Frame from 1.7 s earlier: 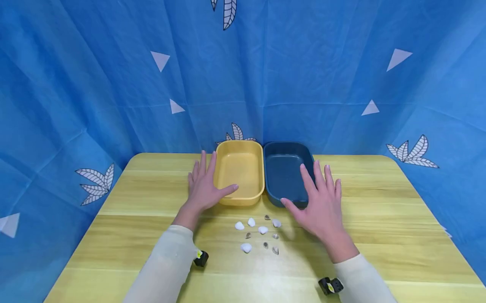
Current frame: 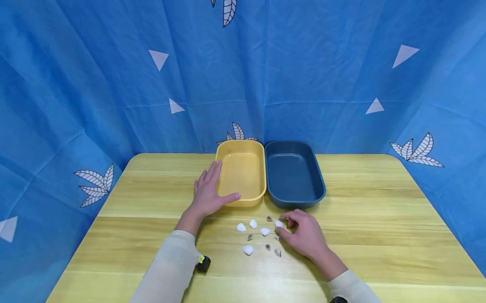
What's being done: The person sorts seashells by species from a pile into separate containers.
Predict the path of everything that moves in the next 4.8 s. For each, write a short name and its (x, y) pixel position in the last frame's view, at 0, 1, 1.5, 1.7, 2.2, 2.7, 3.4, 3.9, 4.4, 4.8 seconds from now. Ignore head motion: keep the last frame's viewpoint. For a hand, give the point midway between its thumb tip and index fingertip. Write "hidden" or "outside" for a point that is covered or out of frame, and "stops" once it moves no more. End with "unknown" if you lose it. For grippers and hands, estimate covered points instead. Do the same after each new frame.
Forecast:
white ribbed seashell: (279, 224) (280, 225) (280, 225) (280, 222) (277, 208) (270, 182) (256, 164) stops
right hand: (280, 224) (281, 226) (282, 226) (282, 223) (279, 210) (271, 184) (258, 166) stops

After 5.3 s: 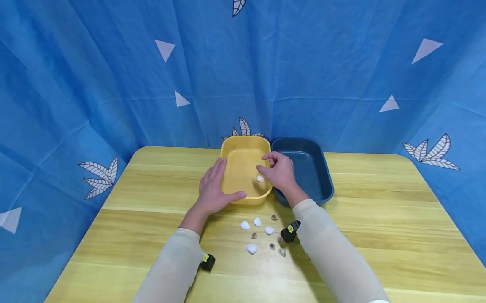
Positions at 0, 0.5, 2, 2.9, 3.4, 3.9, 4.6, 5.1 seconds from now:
white ribbed seashell: (270, 230) (270, 230) (270, 230) (270, 230) (269, 231) (269, 231) (267, 227) (262, 213)
right hand: (262, 163) (262, 162) (272, 202) (272, 223) (270, 229) (270, 232) (268, 227) (264, 215)

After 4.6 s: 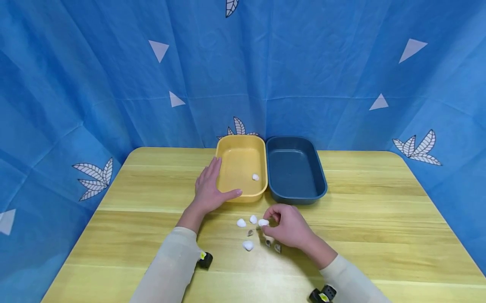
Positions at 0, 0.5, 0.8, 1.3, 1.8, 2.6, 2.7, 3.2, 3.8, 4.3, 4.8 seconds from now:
white ribbed seashell: (264, 222) (259, 209) (257, 197) (253, 173) (251, 159) (254, 154) (254, 154) (254, 155) (255, 163) stops
right hand: (265, 223) (260, 210) (259, 199) (255, 175) (254, 162) (256, 155) (256, 155) (256, 156) (256, 154) (257, 155) (258, 168)

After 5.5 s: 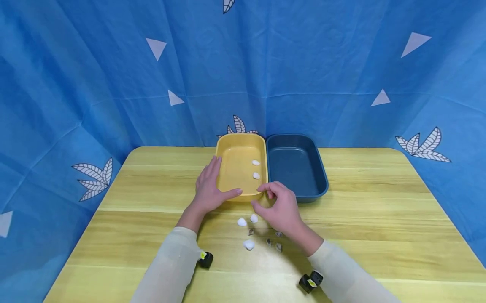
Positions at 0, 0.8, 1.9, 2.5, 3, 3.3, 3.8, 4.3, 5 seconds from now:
white ribbed seashell: (254, 218) (254, 218) (254, 218) (253, 206) (252, 177) (252, 163) (248, 150) (246, 150) (245, 155)
right hand: (257, 198) (256, 216) (255, 218) (253, 206) (253, 178) (253, 164) (249, 151) (248, 152) (246, 156)

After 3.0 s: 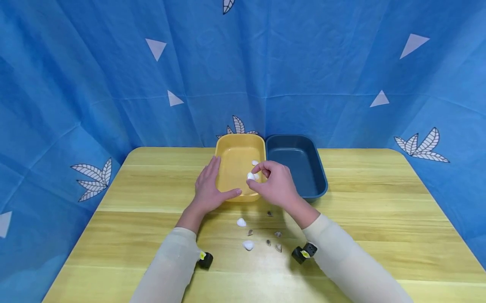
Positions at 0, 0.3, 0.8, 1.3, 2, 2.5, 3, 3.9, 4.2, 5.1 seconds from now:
white ribbed seashell: (251, 177) (252, 163) (247, 150) (245, 150) (245, 155) (254, 175) stops
right hand: (252, 178) (253, 164) (249, 152) (247, 152) (246, 156) (246, 155) (250, 154) (254, 192) (254, 205) (250, 239)

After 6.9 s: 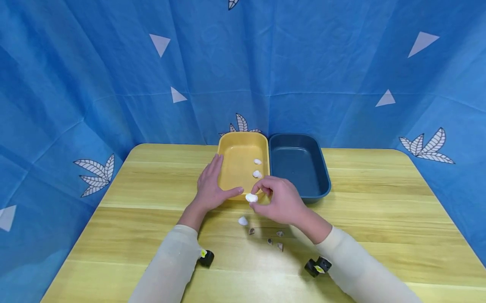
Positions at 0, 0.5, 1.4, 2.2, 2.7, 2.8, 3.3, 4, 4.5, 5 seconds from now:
white ribbed seashell: (251, 198) (253, 164) (247, 149) (250, 155) stops
right hand: (253, 199) (255, 166) (249, 151) (250, 153) (257, 153) (259, 155) (257, 174) (250, 206) (249, 218) (244, 228)

